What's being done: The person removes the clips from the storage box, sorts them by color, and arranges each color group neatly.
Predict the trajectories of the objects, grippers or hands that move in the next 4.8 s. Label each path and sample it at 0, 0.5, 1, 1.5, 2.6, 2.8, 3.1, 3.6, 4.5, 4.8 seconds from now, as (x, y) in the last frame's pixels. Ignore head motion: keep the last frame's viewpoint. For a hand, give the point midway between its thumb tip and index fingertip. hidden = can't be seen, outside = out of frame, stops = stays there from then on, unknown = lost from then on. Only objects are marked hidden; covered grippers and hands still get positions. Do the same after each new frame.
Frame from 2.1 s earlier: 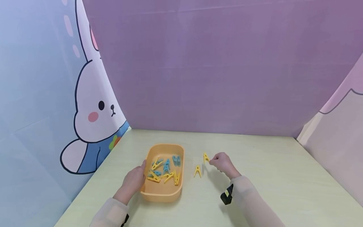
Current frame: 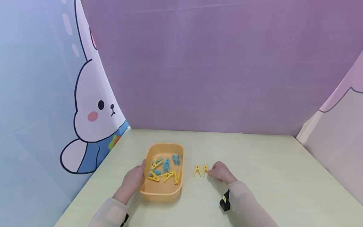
right hand: (210, 175) (209, 172) (210, 168) (209, 165) (201, 158) (198, 157) (194, 157) (186, 158) (176, 166) (173, 167)

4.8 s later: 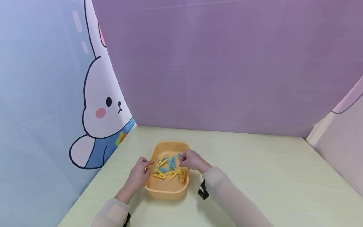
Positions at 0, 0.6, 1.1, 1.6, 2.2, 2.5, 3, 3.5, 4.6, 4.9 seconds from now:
yellow clip: (182, 176) (182, 176) (182, 176) (183, 178) (183, 176) (183, 175) (186, 172) (183, 169) (193, 160) (197, 159)
right hand: (179, 166) (178, 167) (177, 169) (177, 167) (179, 168) (180, 168) (184, 167) (189, 170) (196, 168) (199, 167)

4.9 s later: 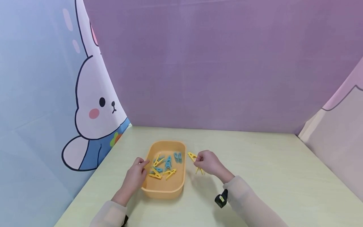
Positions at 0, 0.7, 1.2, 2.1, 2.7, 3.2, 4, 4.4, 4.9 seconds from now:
yellow clip: (193, 157) (202, 153) (207, 153) (216, 162) (215, 166) stops
right hand: (195, 165) (203, 162) (208, 161) (216, 168) (216, 173) (216, 175) (214, 175) (210, 167) (202, 157)

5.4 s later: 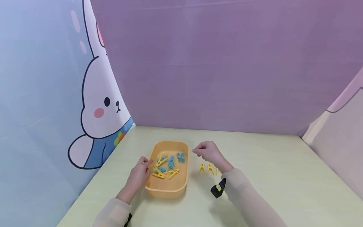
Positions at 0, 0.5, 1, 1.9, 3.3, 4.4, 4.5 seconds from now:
right hand: (193, 152) (182, 148) (174, 146) (163, 146) (163, 156) (163, 162) (162, 162)

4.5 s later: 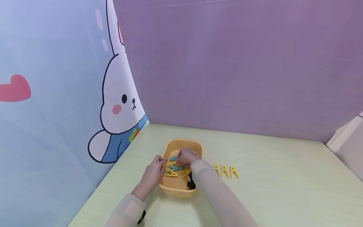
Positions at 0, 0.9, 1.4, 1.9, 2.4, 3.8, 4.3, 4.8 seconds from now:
yellow clip: (172, 163) (173, 161) (178, 156) (183, 153) (188, 149) (213, 139) (224, 141) (231, 142)
right hand: (175, 162) (178, 161) (183, 157) (188, 154) (193, 151) (217, 141) (228, 143) (236, 145)

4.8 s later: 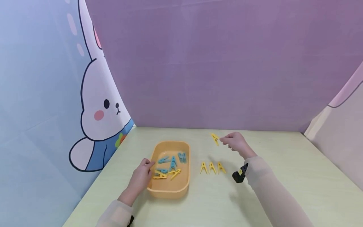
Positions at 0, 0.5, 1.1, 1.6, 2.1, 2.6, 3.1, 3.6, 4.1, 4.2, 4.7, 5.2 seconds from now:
yellow clip: (215, 138) (222, 143) (227, 149) (228, 156) (230, 162) (230, 166) stops
right hand: (220, 141) (228, 145) (232, 152) (233, 159) (235, 164) (235, 169) (235, 172) (234, 173) (235, 166) (235, 164) (232, 156) (227, 149)

